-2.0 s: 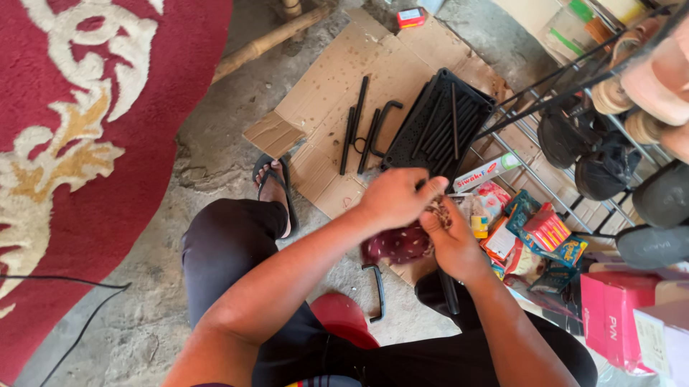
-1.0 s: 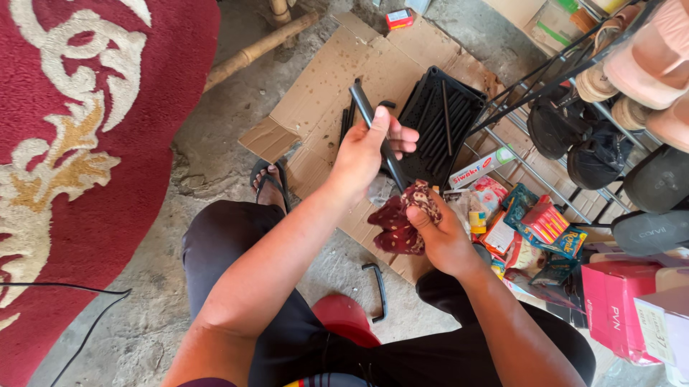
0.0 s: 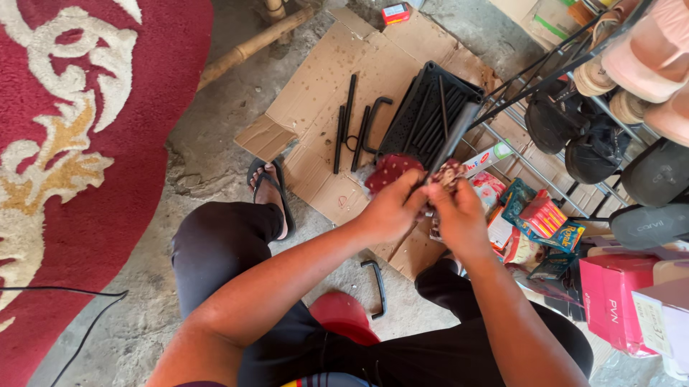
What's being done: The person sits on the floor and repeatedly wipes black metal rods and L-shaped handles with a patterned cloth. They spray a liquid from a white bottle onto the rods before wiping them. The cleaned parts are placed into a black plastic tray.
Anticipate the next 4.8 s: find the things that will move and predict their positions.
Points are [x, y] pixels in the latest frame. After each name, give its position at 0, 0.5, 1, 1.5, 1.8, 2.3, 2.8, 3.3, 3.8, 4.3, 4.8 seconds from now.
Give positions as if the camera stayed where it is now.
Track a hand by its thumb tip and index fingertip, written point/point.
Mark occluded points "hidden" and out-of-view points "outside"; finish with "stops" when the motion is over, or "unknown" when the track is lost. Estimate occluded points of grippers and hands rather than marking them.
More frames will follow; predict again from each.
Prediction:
black metal rod: [444, 158] [433, 186] [443, 195] [438, 190] [433, 163] [400, 132] [387, 145] [371, 159] [411, 155] [459, 111] [459, 111]
maroon patterned cloth: [415, 174] [438, 175] [446, 171] [422, 174] [441, 176] [367, 191] stops
left hand: [428, 189]/[431, 189] [426, 216]/[420, 205] [424, 230]/[417, 218] [426, 222]/[413, 207] [431, 202]/[415, 192] [412, 169]/[405, 164] [395, 133]/[393, 144] [346, 88]/[360, 104] [349, 109]/[355, 123] [358, 123]/[359, 141] [381, 158]/[370, 161]
right hand: [437, 186]/[433, 180] [435, 181]/[436, 172] [470, 165]/[470, 154] [472, 162]/[470, 153] [434, 179]/[432, 174] [411, 195]/[433, 166] [397, 214]/[394, 207] [391, 225]/[393, 224] [397, 189]/[404, 196] [391, 197]/[391, 198] [429, 183]/[433, 187]

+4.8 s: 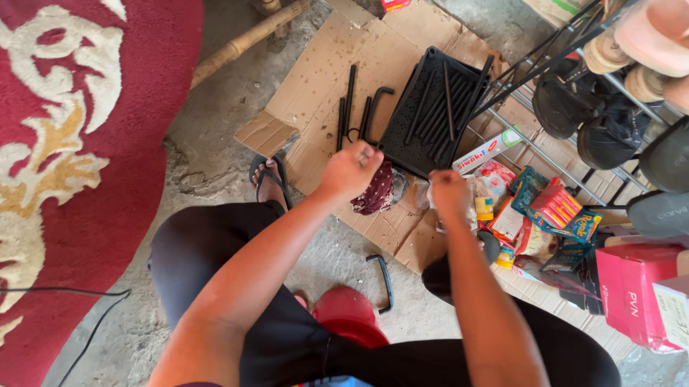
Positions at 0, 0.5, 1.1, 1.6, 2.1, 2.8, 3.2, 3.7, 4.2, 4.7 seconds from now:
black plastic tray: [435, 113] [445, 93] [439, 93] [422, 115] [405, 130] [407, 140] [407, 129] stops
black metal rod: [340, 129] [340, 129] [340, 129] [340, 129] [340, 129] [333, 128] [335, 130] [333, 154] [327, 150] [339, 141]
white spray bottle: [429, 190] [429, 190] [429, 190] [429, 190] [429, 190] [429, 190] [429, 190] [429, 190] [417, 201] [429, 207]
thin dark metal rod: [449, 101] [449, 101] [434, 108] [414, 152] stops
left hand: [379, 153]/[369, 156] [384, 150]/[368, 133] [379, 156]/[373, 149] [381, 153]/[379, 149] [368, 161]/[362, 154] [340, 157]/[330, 153] [338, 159]/[331, 157] [337, 179]/[328, 180] [332, 172]/[326, 171] [342, 170]/[343, 166]
right hand: [434, 174]/[438, 178] [448, 139]/[463, 132] [425, 147]/[440, 136] [422, 157]/[442, 157] [414, 166]/[427, 161] [424, 173]/[440, 166] [397, 173]/[396, 172] [365, 220]/[374, 215] [396, 219]/[425, 204] [415, 203]/[433, 203]

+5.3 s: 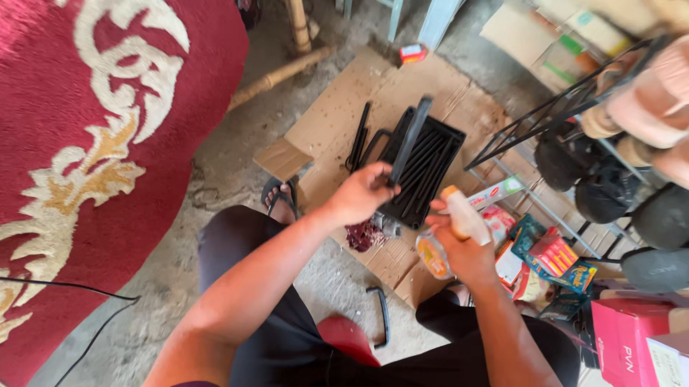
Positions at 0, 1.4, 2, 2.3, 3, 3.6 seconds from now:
black metal rod: [408, 145] [406, 145] [412, 147] [407, 122] [416, 125] [408, 119]
white spray bottle: [452, 231] [431, 233] [458, 221] [434, 229] [464, 216] [447, 219]
left hand: [390, 189]/[395, 175] [395, 187]/[391, 177] [397, 189]/[394, 179] [391, 167]/[381, 163] [395, 171]/[392, 157] [397, 165]/[393, 155]
right hand: [439, 228]/[445, 197] [413, 227]/[418, 221] [444, 214]/[448, 205] [419, 232]/[419, 221] [450, 212]/[454, 201] [428, 217]/[433, 205]

